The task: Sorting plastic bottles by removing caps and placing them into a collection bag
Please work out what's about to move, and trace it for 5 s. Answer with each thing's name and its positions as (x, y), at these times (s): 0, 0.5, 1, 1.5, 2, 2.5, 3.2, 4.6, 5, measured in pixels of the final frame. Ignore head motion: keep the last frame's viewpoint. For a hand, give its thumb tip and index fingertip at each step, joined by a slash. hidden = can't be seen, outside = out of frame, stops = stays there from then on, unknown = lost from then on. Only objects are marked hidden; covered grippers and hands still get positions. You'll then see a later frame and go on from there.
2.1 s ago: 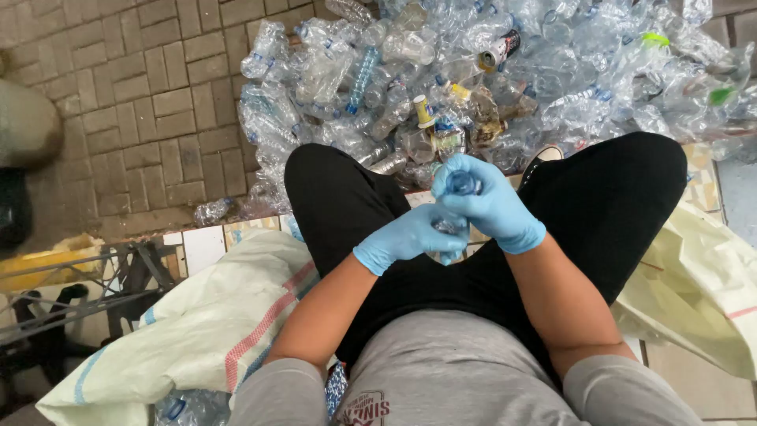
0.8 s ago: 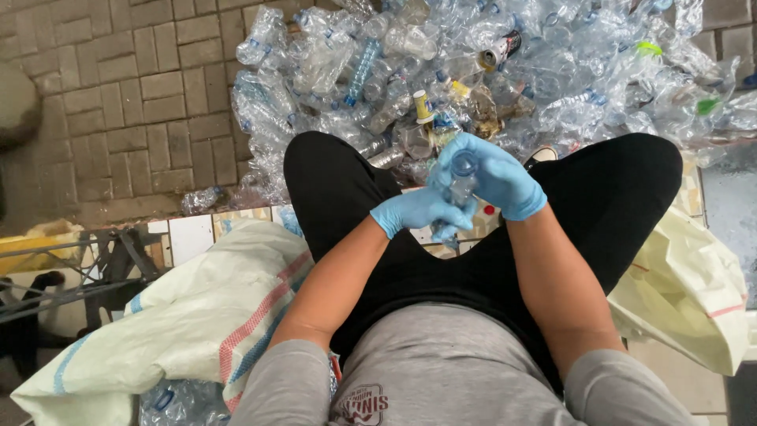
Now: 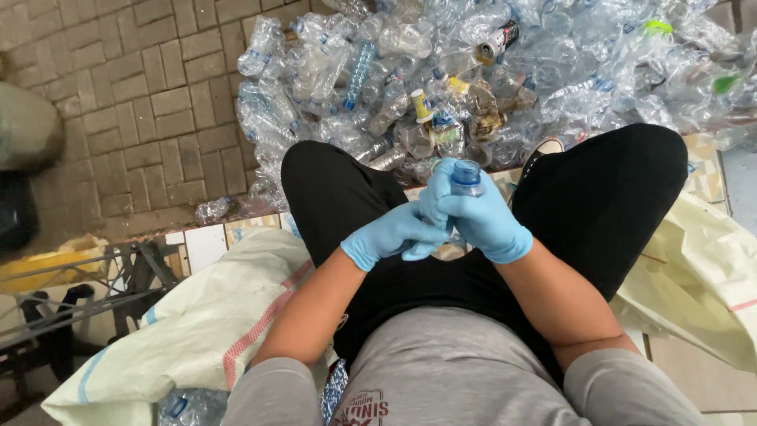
clear plastic bottle with blue neck ring: (459, 211) (455, 171) (438, 170) (219, 256) outside hidden hidden hidden hidden
plastic cup with teal and orange lid: hidden hidden hidden hidden hidden hidden (415, 155) (422, 104) (430, 121)
left hand: (442, 237)/(441, 234) (453, 188)/(444, 193) (432, 191)/(421, 196) (241, 286)/(209, 284) outside (105, 397)/(67, 403) (393, 119)/(373, 94) (437, 112)/(431, 97) (435, 126)/(439, 130)
right hand: (435, 201)/(439, 198) (431, 164)/(436, 162) (419, 170)/(423, 160) (226, 260)/(190, 225) (177, 359)/(121, 363) (170, 282)/(127, 271) (458, 137)/(460, 137) (442, 105)/(435, 100) (430, 121)/(441, 118)

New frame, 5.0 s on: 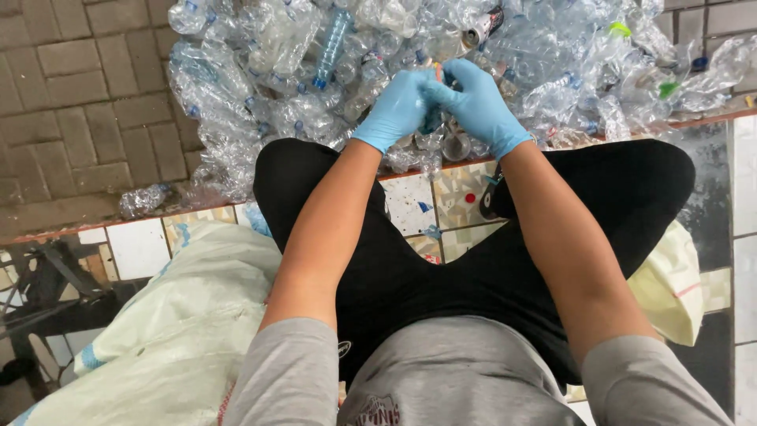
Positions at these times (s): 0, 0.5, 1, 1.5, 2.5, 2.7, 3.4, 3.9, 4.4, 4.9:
plastic cup with teal and orange lid: (434, 89) (439, 97) (418, 92) (437, 84) (423, 58) (416, 57) (48, 332) outside outside outside
left hand: (434, 94)/(437, 99) (455, 121)/(461, 111) (418, 58)/(432, 37) (429, 72)/(438, 49) (426, 61)/(424, 39) (415, 51)/(418, 38) (16, 359)/(9, 356) outside outside (103, 229)/(110, 201)
right hand: (429, 87)/(439, 84) (447, 79)/(464, 84) (403, 114)/(415, 52) (448, 56)/(430, 77) (429, 39)/(437, 24) (424, 36)/(431, 25) (204, 257)/(139, 216) (234, 256)/(192, 254) (274, 178)/(237, 167) (446, 11)/(436, 13)

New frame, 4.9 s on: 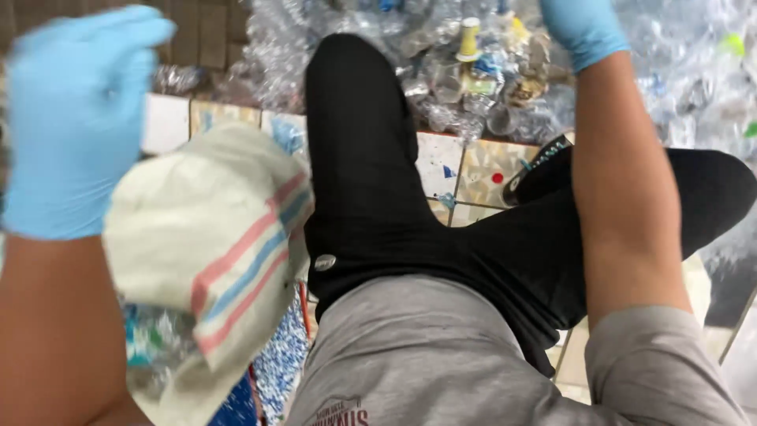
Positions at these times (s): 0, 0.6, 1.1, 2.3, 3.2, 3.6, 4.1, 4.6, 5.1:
plastic cup with blue Aqua label: (483, 71) (483, 71) (482, 76) (480, 131) (481, 117) (471, 86) (477, 100) hidden hidden
left hand: (145, 56)/(162, 28) (468, 69)/(472, 59) (470, 105)/(457, 67) (475, 168)/(483, 103) (483, 142)/(473, 107) (485, 117)/(474, 99) (489, 107)/(466, 91) (479, 110)/(468, 93) (481, 109)/(469, 93)
right hand: outside (477, 124)/(495, 116) (474, 105)/(477, 104) (508, 107)/(505, 108) (498, 127)/(523, 82) (467, 130)/(482, 105) (490, 132)/(490, 127) (585, 118)/(581, 104) (546, 109)/(545, 100)

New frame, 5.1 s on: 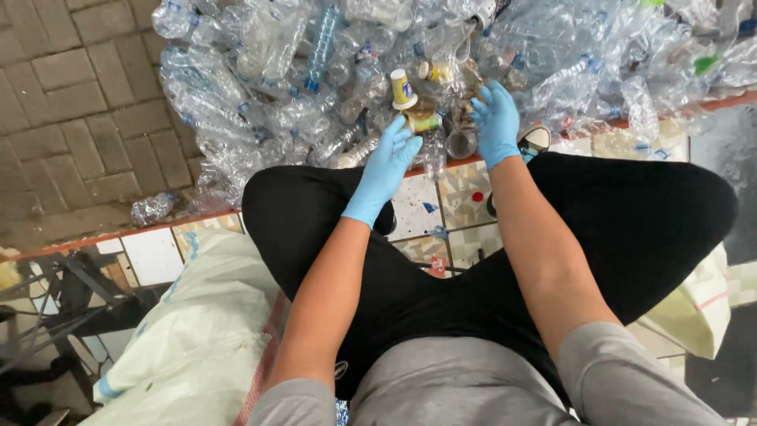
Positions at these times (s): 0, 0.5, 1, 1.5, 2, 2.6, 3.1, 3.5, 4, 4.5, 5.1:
small clear plastic cup: hidden (451, 31) (437, 16) (399, 93) (443, 159) (434, 177) (425, 181) (414, 175) (412, 189) (413, 171) (404, 150)
left hand: (416, 142)/(403, 120) (427, 132)/(414, 103) (417, 139)/(404, 113) (418, 133)/(361, 77) (438, 164)/(442, 161) (438, 183)/(433, 167) (435, 176)/(435, 167) (409, 166)/(421, 165) (434, 174)/(421, 177) (410, 166)/(418, 153) (393, 156)/(392, 135)
right hand: (496, 93)/(493, 80) (456, 59)/(467, 52) (447, 22)/(446, 25) (415, 100)/(416, 99) (489, 162)/(464, 102) (422, 159)/(427, 153) (431, 151)/(418, 163) (402, 219)/(405, 152) (413, 202)/(399, 157) (412, 181)/(412, 163) (409, 168)/(396, 154)

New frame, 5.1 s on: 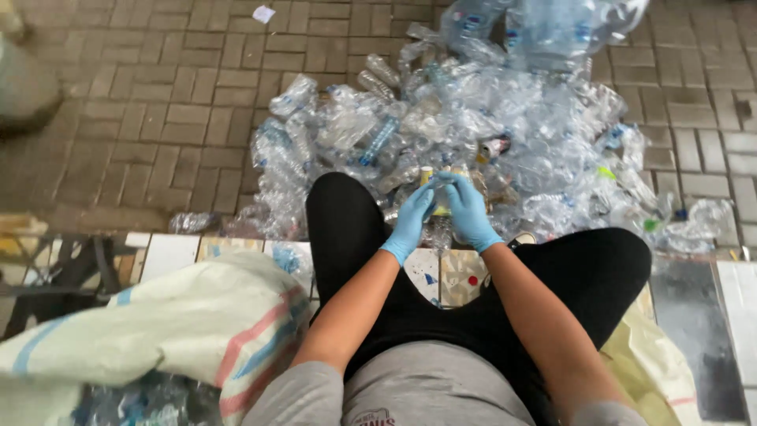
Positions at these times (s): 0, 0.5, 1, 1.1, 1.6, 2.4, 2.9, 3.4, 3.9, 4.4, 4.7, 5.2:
small clear plastic cup: (441, 189) (195, 238) outside outside hidden hidden hidden hidden hidden hidden hidden hidden
large translucent plastic cup: hidden hidden hidden hidden hidden (408, 217) (421, 206) (431, 196) (440, 189) (465, 134) (467, 143) (471, 143)
left hand: (433, 193)/(433, 183) (213, 251)/(156, 228) outside outside (180, 414)/(146, 389) (288, 222)/(286, 178) (436, 191)/(432, 167) (438, 191)/(435, 168) (438, 196)/(425, 154) (468, 149)/(477, 147) (490, 169)/(489, 160) (482, 177)/(486, 153)
right hand: (446, 187)/(439, 175) (222, 248)/(190, 203) outside (114, 421)/outside (190, 323)/(139, 316) (434, 162)/(425, 154) (486, 208)/(483, 206) (423, 235)/(423, 219) (446, 193)/(448, 192) (478, 146)/(512, 97) (465, 152)/(474, 122) (468, 147)/(482, 111)

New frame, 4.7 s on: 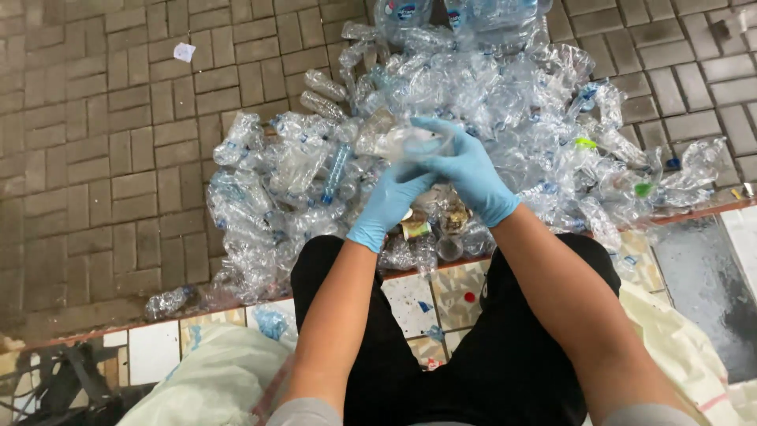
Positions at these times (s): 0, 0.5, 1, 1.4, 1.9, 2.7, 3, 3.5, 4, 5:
large translucent plastic cup: (416, 144) (421, 147) (436, 183) (443, 169) (443, 165) (415, 163) (413, 166) (436, 189) (428, 181) (444, 180)
left hand: (450, 175)/(448, 161) (442, 191)/(441, 157) (435, 219)/(448, 206) (448, 195)/(453, 187) (455, 198)/(446, 172) (433, 179)/(422, 160) (408, 163)/(412, 151) (448, 185)/(452, 173) (411, 165)/(434, 163) (453, 194)/(451, 178)
right hand: (415, 160)/(419, 118) (418, 157)/(425, 106) (465, 174)/(408, 134) (420, 183)/(432, 134) (427, 149)/(432, 131) (408, 171)/(407, 144) (407, 189)/(406, 136) (432, 185)/(416, 173) (431, 167)/(409, 159) (434, 154)/(442, 158)

